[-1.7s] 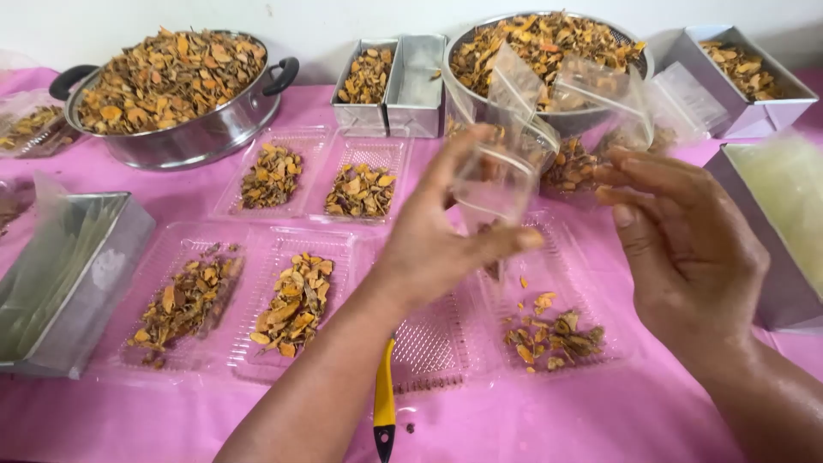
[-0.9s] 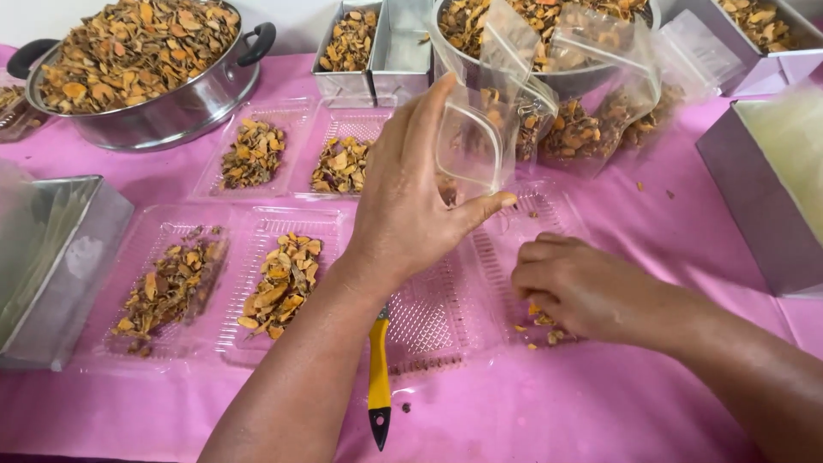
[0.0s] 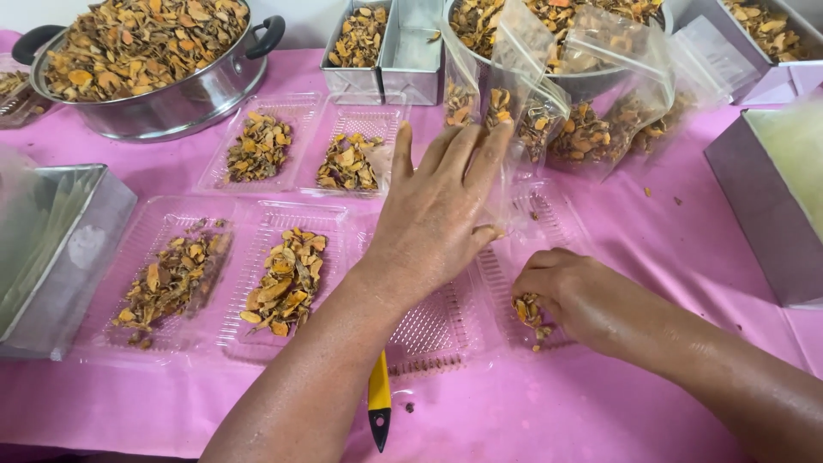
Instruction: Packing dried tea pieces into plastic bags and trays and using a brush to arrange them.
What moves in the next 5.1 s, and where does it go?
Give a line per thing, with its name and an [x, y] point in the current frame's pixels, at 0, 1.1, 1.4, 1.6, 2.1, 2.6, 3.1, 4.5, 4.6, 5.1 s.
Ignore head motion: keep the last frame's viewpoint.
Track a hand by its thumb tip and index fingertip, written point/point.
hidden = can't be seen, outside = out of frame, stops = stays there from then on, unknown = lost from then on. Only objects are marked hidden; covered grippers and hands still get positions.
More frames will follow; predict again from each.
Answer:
clear zip-lock plastic bag: [499, 186] [552, 217] [555, 218] [548, 205] [446, 142] [474, 146] [488, 156] [513, 181] [513, 180] [516, 187]
clear plastic clamshell tray: [530, 273] [530, 273] [530, 273] [530, 273] [530, 273] [568, 295] [564, 268] [553, 261] stops
handful of dried orange-brown tea pieces: [532, 315] [591, 214] [557, 236] [538, 224] [466, 202] hidden hidden hidden hidden hidden
left hand: [496, 236]/[505, 123] [579, 284]/[551, 155] [590, 290]/[549, 135] [572, 256]/[555, 117] [460, 139]/[425, 68] [489, 198]/[461, 80] [494, 211]/[477, 92] [509, 230]/[505, 108] [508, 231]/[506, 111] [510, 234]/[509, 115]
right hand: [531, 346]/[518, 311] [617, 223]/[592, 183] [617, 196]/[626, 169] [677, 158]/[700, 134] [569, 248]/[538, 226] [583, 223]/[560, 216] [566, 237]/[560, 239] [614, 265]/[597, 272] [628, 266]/[608, 271] [636, 249]/[630, 272]

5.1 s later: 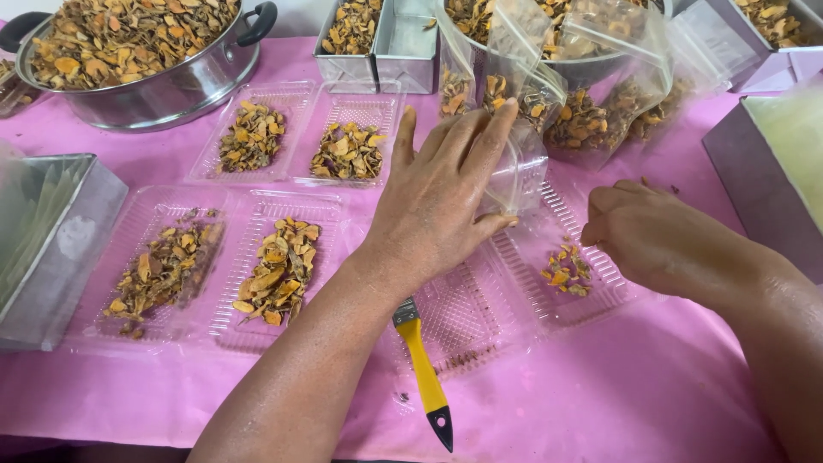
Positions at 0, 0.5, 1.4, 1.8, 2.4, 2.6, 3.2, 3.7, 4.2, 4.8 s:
clear zip-lock plastic bag: [517, 177] [521, 179] [518, 188] [532, 216] [534, 221] [535, 208] [497, 159] [454, 154] [454, 178] [522, 178]
handful of dried orange-brown tea pieces: hidden hidden hidden hidden hidden hidden [506, 204] [463, 174] [464, 204] [494, 199]
left hand: [511, 226]/[510, 102] [515, 227]/[515, 106] [522, 230]/[520, 110] [529, 275]/[549, 144] [541, 280]/[552, 148] [560, 279]/[548, 129] [502, 172]/[488, 58] [400, 120]/[443, 36] [376, 137]/[473, 50] [554, 242]/[526, 98]
right hand: [638, 241]/[632, 264] [597, 243]/[565, 249] [543, 328]/[548, 314] [564, 278]/[575, 282] [561, 218]/[546, 199] [603, 194]/[575, 200] [555, 269]/[536, 240] [549, 319]/[546, 300] [542, 272]/[542, 285] [621, 110]/[634, 91]

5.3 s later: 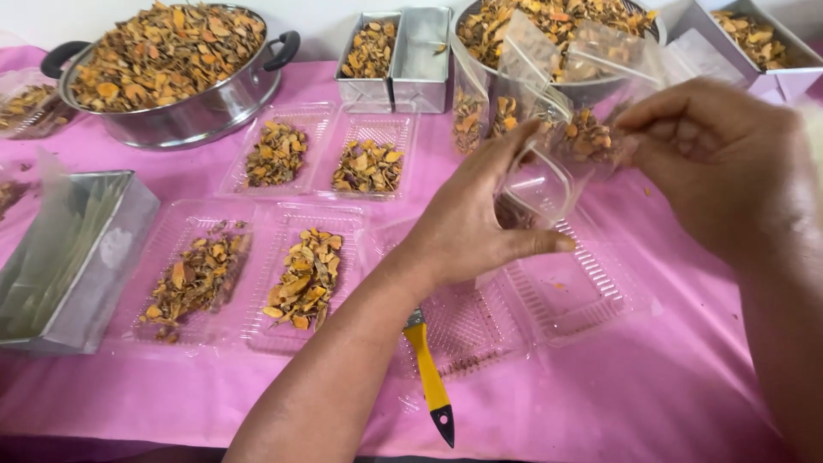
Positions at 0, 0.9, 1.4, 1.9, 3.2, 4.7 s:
clear zip-lock plastic bag: [535, 193] [538, 197] [532, 195] [549, 200] [556, 222] [574, 229]
handful of dried orange-brown tea pieces: [514, 212] [515, 215] [514, 212] [540, 219] [541, 241] [577, 244]
left hand: [571, 248]/[534, 117] [570, 254]/[538, 119] [571, 245]/[532, 123] [519, 169]/[517, 112] [564, 195]/[570, 179] [553, 194]/[547, 184]
right hand: [621, 142]/[622, 124] [576, 287]/[584, 292] [591, 169]/[556, 165] [627, 145]/[594, 149] [603, 213]/[515, 243] [581, 192]/[576, 184]

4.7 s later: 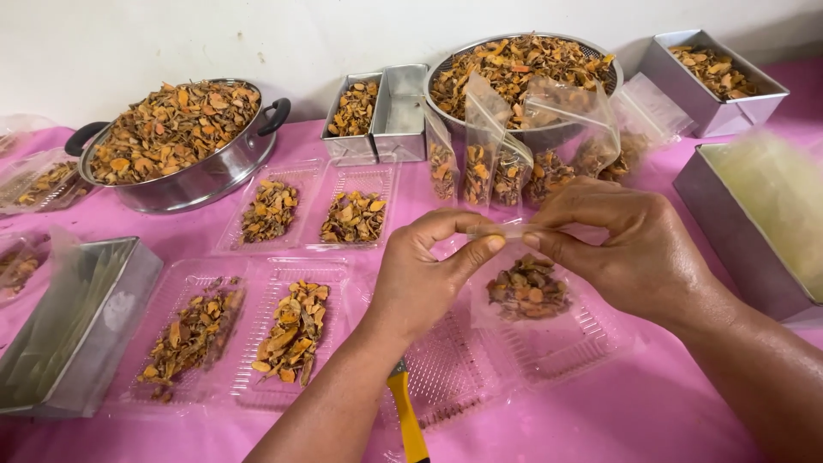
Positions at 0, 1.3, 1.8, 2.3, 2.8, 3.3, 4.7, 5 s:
clear zip-lock plastic bag: [523, 274] [520, 259] [503, 269] [496, 277] [493, 266] [490, 250] [495, 181] [477, 191]
handful of dried orange-brown tea pieces: [527, 288] [522, 272] [504, 279] [494, 290] [488, 283] [486, 263] [507, 212] [484, 218]
left hand: [500, 242]/[498, 231] [489, 236]/[490, 222] [496, 241]/[497, 224] [503, 249]/[501, 232] [486, 233]/[491, 220] [469, 219]/[479, 214] [448, 210]/[486, 167] [429, 208]/[483, 175]
right hand: [525, 239]/[520, 232] [538, 231]/[541, 218] [521, 242]/[515, 237] [517, 253]/[505, 231] [531, 242]/[519, 220] [544, 221]/[540, 198] [552, 189]/[548, 193] [544, 193]/[533, 189]

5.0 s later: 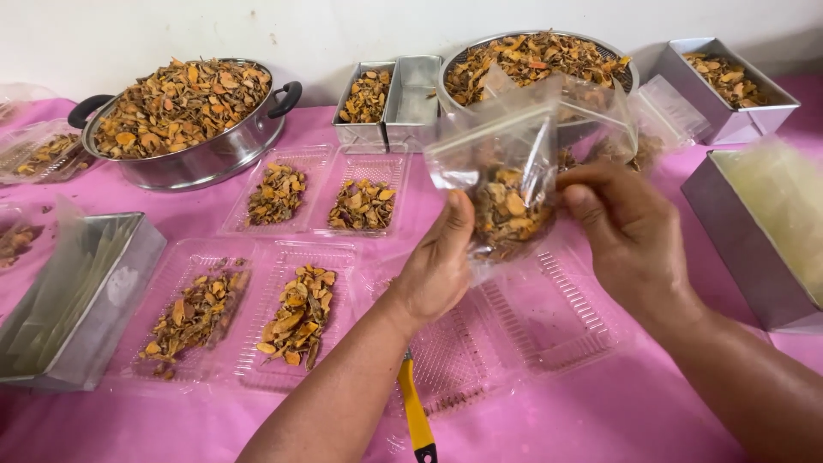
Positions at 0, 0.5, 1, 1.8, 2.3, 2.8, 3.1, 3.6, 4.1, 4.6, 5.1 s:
clear zip-lock plastic bag: [502, 183] [488, 165] [501, 166] [506, 175] [504, 173] [494, 162] [498, 158] [519, 207] [553, 226] [511, 215] [484, 221]
handful of dried orange-brown tea pieces: [507, 210] [497, 199] [517, 189] [519, 196] [520, 192] [510, 187] [513, 181] [529, 217] [541, 239] [519, 240] [499, 237]
left hand: [457, 195]/[507, 166] [461, 200]/[507, 179] [482, 214]/[517, 213] [491, 217]/[522, 189] [491, 214]/[523, 209] [474, 196]/[516, 197] [479, 196]/[517, 184] [551, 293]/[521, 289] [543, 295]/[500, 151] [541, 294]/[485, 145] [543, 302]/[511, 166]
right hand: [569, 188]/[556, 184] [537, 232]/[530, 223] [555, 217]/[573, 207] [555, 219]/[566, 207] [560, 213]/[565, 195] [566, 206]/[547, 172] [569, 204]/[568, 205] [557, 208]/[556, 204] [560, 231]/[539, 230] [536, 228]/[518, 211] [536, 230]/[524, 203]

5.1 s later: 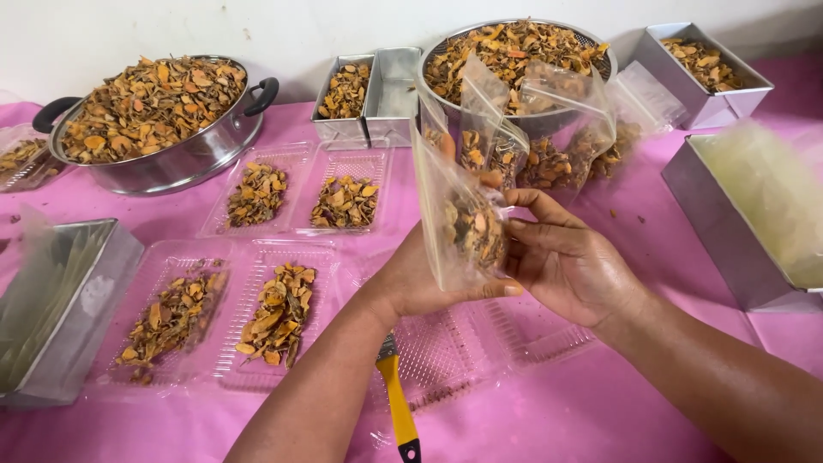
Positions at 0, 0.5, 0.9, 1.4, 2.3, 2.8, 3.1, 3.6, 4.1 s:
clear zip-lock plastic bag: [460, 219] [484, 225] [450, 207] [423, 177] [419, 178] [518, 178] [543, 178] [505, 205] [756, 157]
clear plastic clamshell tray: [534, 306] [534, 306] [534, 306] [534, 306] [534, 306] [534, 306] [534, 306] [534, 306] [522, 294]
handful of dried orange-brown tea pieces: [476, 234] [494, 241] [467, 221] [446, 199] [434, 188] [494, 207] [526, 203] [507, 236] [731, 190]
left hand: [520, 300]/[486, 162] [523, 295]/[499, 181] [504, 276]/[445, 144] [483, 244]/[491, 174] [462, 209]/[487, 177] [535, 279]/[462, 163] [479, 222]/[480, 184] [484, 225]/[485, 221] [485, 240]/[496, 205]
right hand: [514, 226]/[501, 199] [515, 230]/[504, 208] [524, 222]/[510, 180] [514, 232]/[509, 182] [475, 268]/[469, 241] [514, 228]/[519, 174] [578, 193]/[565, 172] [512, 215]/[482, 191] [790, 135]/[790, 128]

